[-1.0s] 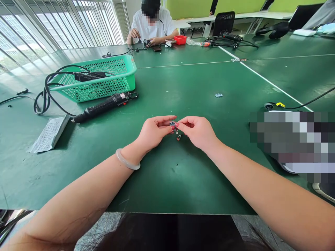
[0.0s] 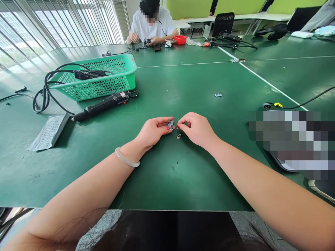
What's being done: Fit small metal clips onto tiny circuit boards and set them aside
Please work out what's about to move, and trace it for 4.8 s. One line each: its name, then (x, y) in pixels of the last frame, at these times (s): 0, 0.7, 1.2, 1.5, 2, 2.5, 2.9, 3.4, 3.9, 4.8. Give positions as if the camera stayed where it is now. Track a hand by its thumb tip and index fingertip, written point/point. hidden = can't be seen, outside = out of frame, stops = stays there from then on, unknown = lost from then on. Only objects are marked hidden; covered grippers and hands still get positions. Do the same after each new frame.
tiny blue-grey circuit board: (171, 125) (173, 126) (168, 122) (169, 124) (170, 125) (171, 125) (171, 127) (177, 131) stops
left hand: (174, 129)/(175, 119) (178, 132)/(175, 125) (168, 125)/(171, 117) (169, 127)/(171, 120) (170, 127)/(171, 121) (170, 125)/(170, 121) (172, 126)/(172, 121) (177, 130)/(177, 120) stops
right hand: (179, 125)/(178, 129) (175, 124)/(176, 129) (180, 132)/(179, 134) (178, 136)/(177, 140) (178, 137)/(178, 140) (178, 137)/(175, 142) (180, 128)/(177, 132) (177, 126)/(175, 129) stops

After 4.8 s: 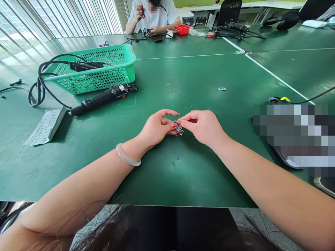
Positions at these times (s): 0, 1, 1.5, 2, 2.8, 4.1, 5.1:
tiny blue-grey circuit board: (178, 127) (177, 124) (169, 119) (175, 127) (176, 130) (176, 125) (174, 122)
tiny copper contact piece: (176, 135) (176, 135) (175, 135) (177, 127) hidden hidden hidden
left hand: (179, 124)/(177, 117) (178, 124)/(175, 114) (167, 118)/(171, 113) (176, 125)/(181, 124) (182, 127)/(181, 129) (177, 122)/(176, 122) (174, 117)/(176, 120)
right hand: (178, 121)/(177, 125) (179, 119)/(177, 123) (177, 134)/(176, 138) (182, 122)/(178, 129) (182, 123)/(175, 131) (182, 120)/(180, 127) (179, 119)/(173, 121)

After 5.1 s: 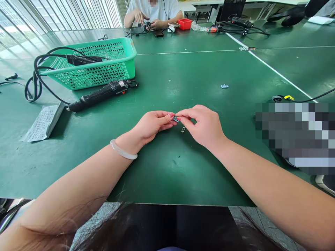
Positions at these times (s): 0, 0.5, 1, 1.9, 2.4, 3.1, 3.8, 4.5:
small rectangular metal clip: (183, 130) (183, 130) (183, 130) (183, 130) (183, 130) (183, 129) (181, 126) (184, 119)
left hand: (176, 114)/(177, 117) (176, 113)/(177, 118) (176, 115)/(176, 118) (178, 116)/(175, 117) (176, 118)/(174, 116) (176, 120)/(175, 117) (176, 119)/(175, 117) (176, 126)/(176, 119)
right hand: (180, 116)/(175, 118) (181, 119)/(176, 117) (182, 116)/(175, 116) (183, 117)/(175, 111) (184, 130)/(182, 129) (185, 126)/(183, 128) (184, 122)/(183, 126) (188, 119)/(188, 122)

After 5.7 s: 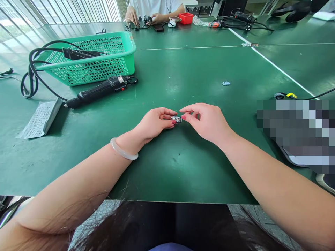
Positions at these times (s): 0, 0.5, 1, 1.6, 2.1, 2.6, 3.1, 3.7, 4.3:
right hand: (182, 116)/(179, 114) (179, 122)/(176, 121) (178, 122)/(176, 121) (179, 122)/(177, 121) (179, 122)/(177, 121) (180, 122)/(177, 119) (180, 124)/(177, 117) (181, 122)/(181, 121) (180, 122)/(180, 123)

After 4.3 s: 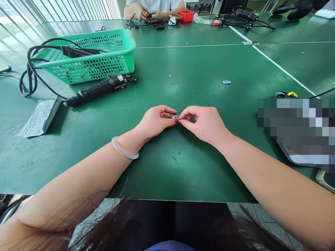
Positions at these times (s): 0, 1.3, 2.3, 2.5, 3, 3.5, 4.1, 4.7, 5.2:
tiny blue-grey circuit board: (175, 117) (177, 118) (175, 115) (176, 115) (175, 114) (173, 115) (87, 123) (68, 141) (68, 143)
small rectangular metal clip: (177, 117) (178, 118) (177, 116) (178, 116) (177, 115) (175, 115) hidden hidden (72, 144)
left hand: (177, 123)/(177, 115) (177, 122)/(177, 115) (174, 121)/(175, 113) (174, 121)/(175, 113) (177, 115)/(179, 111) (174, 116)/(183, 114) (98, 125)/(98, 120) (62, 145)/(74, 136) (70, 143)/(73, 141)
right hand: (180, 121)/(180, 122) (180, 121)/(179, 120) (180, 119)/(178, 115) (180, 119)/(178, 115) (179, 119)/(178, 114) (176, 119)/(174, 115) (179, 114)/(178, 107) (180, 116)/(176, 113) (181, 115)/(177, 113)

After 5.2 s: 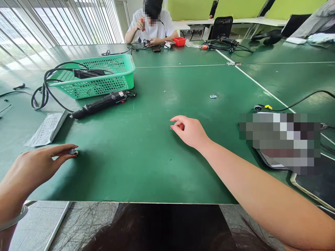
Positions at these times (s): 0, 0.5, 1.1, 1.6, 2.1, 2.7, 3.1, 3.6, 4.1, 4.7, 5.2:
tiny blue-grey circuit board: (72, 151) (63, 147) (162, 123) (163, 117) (164, 120) (168, 123) (170, 124) (171, 125) stops
small rectangular metal clip: (76, 153) (75, 153) (129, 140) (169, 130) (170, 131) (173, 132) (173, 132) (173, 132) hidden hidden hidden
left hand: (74, 151)/(77, 150) (70, 148)/(72, 143) (163, 124)/(166, 122) (164, 117)/(169, 115) (163, 117)/(168, 115) (167, 122)/(172, 118) (169, 123)/(174, 118) (170, 124)/(177, 118) (171, 126)/(178, 119) (172, 126)/(177, 119) (173, 128)/(177, 119)
right hand: (173, 126)/(170, 124) (173, 126)/(171, 124) (175, 124)/(171, 122) (172, 132)/(168, 129) (171, 130)/(169, 132) (172, 121)/(173, 120) (170, 121)/(173, 124) (169, 121)/(175, 128) (175, 122)/(174, 128) (174, 123)/(174, 129) (173, 125)/(175, 131)

